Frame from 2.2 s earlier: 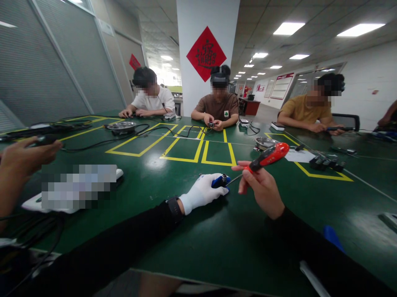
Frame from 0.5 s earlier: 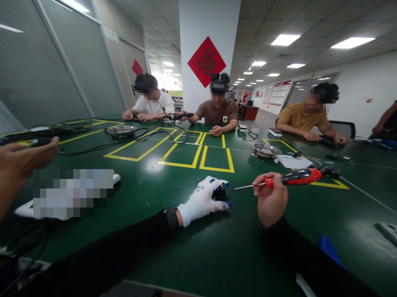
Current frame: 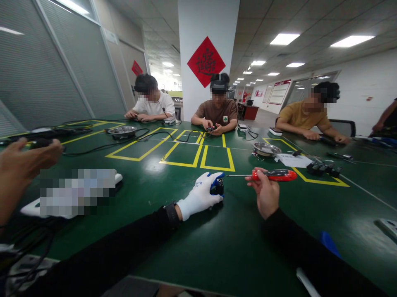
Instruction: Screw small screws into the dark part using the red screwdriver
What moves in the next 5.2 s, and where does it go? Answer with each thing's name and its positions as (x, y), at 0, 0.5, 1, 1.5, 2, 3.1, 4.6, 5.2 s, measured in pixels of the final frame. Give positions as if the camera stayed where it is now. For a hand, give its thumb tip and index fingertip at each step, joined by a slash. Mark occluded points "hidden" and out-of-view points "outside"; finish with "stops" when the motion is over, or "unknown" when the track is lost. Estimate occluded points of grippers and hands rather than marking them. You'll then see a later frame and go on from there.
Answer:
red and black screwdriver: (270, 176) (256, 178) (245, 177) (237, 179) (237, 179) (239, 179) (237, 187) (237, 193)
left hand: (222, 198)/(220, 174) (201, 165)/(201, 152) (200, 174)/(196, 163) (201, 175)/(196, 165) (200, 175)/(196, 165) (200, 175)/(196, 165) (198, 163)/(200, 168) (223, 186)/(221, 194)
right hand: (258, 171)/(257, 169) (250, 173)/(244, 174) (244, 175)/(245, 173) (239, 177)/(239, 175) (239, 177)/(239, 175) (241, 176)/(240, 174) (233, 192)/(234, 187) (231, 194)/(228, 187)

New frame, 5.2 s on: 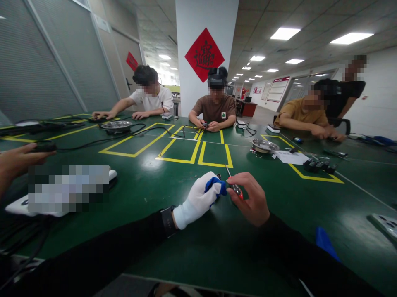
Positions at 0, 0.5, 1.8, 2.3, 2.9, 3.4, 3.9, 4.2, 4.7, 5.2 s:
red and black screwdriver: (236, 190) (237, 190) (231, 180) (234, 184) (229, 191) (226, 192) (225, 192) (226, 192) (259, 164) (264, 174)
left hand: (222, 183)/(219, 191) (223, 187)/(219, 197) (220, 192)/(222, 171) (221, 191)/(223, 172) (191, 158)/(197, 157) (192, 165)/(195, 162) (193, 165)/(195, 162) (193, 164)/(194, 162) (219, 182)/(213, 161) (221, 192)/(223, 173)
right hand: (230, 190)/(227, 184) (226, 195)/(226, 194) (224, 189)/(222, 190) (228, 182)/(224, 180) (236, 188)/(225, 186) (234, 191)/(224, 187) (234, 192)/(225, 186) (235, 192)/(225, 187) (251, 169)/(254, 164) (251, 179)/(250, 170)

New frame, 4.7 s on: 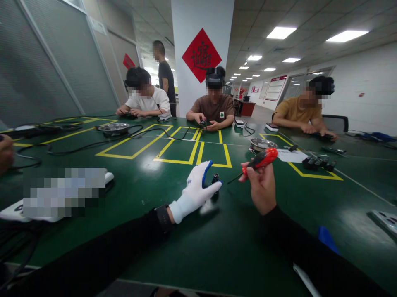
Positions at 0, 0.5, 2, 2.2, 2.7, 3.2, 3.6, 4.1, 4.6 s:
red and black screwdriver: (257, 163) (262, 173) (258, 175) (259, 175) (252, 167) (262, 177) (257, 172) (252, 159) (249, 163)
left hand: (217, 182)/(211, 161) (219, 192)/(221, 173) (222, 189)/(223, 176) (221, 189)/(223, 177) (221, 190)/(223, 178) stops
right hand: (249, 168)/(252, 162) (248, 178)/(248, 169) (243, 182)/(243, 173) (239, 179)/(241, 176) (237, 178)/(234, 170) (236, 178)/(237, 174) (235, 179)/(236, 175) (241, 173)/(239, 166) (239, 176)/(238, 165)

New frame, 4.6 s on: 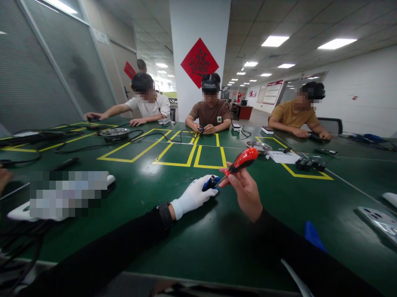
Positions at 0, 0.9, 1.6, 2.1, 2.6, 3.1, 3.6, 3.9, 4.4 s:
red and black screwdriver: (239, 163) (245, 164) (242, 162) (242, 163) (244, 165) (250, 178) (252, 180) (248, 173) (250, 175)
right hand: (230, 175)/(229, 165) (230, 176)/(233, 167) (233, 175)/(231, 164) (232, 175)/(231, 165) (233, 176)/(234, 166) (227, 180)/(233, 170) (228, 181)/(233, 178) (234, 178)/(233, 164) (230, 181)/(229, 177)

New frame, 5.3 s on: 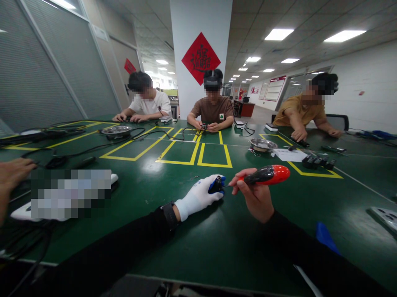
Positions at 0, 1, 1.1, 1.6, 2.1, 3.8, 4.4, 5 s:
red and black screwdriver: (261, 176) (256, 171) (256, 169) (259, 164) (258, 168) (268, 166) (251, 170) (251, 170)
dark cylindrical part: (217, 185) (217, 183) (217, 184) (217, 183) (217, 183) (158, 153) stops
left hand: (223, 194)/(224, 178) (224, 192)/(224, 185) (224, 192)/(224, 184) (224, 191)/(224, 183) (223, 191)/(224, 183) (167, 154)/(162, 153) (156, 159)/(158, 153) (156, 157)/(159, 152)
right hand: (238, 182)/(238, 177) (239, 179)/(236, 162) (238, 180)/(235, 166) (244, 175)/(244, 161) (242, 177)/(240, 167) (253, 168)/(247, 171) (240, 172)/(236, 177) (240, 172)/(235, 177)

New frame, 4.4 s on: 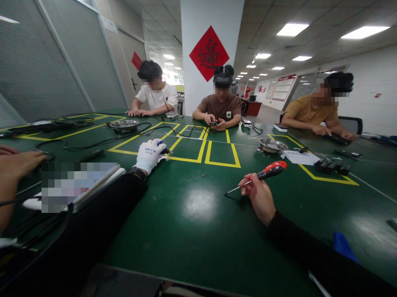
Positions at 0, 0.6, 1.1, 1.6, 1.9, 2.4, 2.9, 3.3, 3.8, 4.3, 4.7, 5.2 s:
red and black screwdriver: (267, 172) (266, 173) (266, 172) (267, 172) (266, 172) (266, 172) (267, 172) (270, 171) (272, 171) (274, 170) (272, 170) (288, 174)
dark cylindrical part: (164, 151) (164, 151) (166, 151) (168, 152) (167, 151) (166, 149) (188, 158) (217, 168) (235, 180) (232, 183) (229, 186) (230, 189)
right hand: (254, 174)/(248, 179) (254, 175)/(248, 179) (255, 174)/(248, 178) (254, 174)/(248, 178) (254, 174)/(248, 178) (253, 174)/(248, 178) (255, 174)/(248, 178) (258, 173)/(252, 178) (261, 172)/(257, 177) (262, 172)/(259, 178) (262, 172)/(260, 177) (274, 170)/(271, 171)

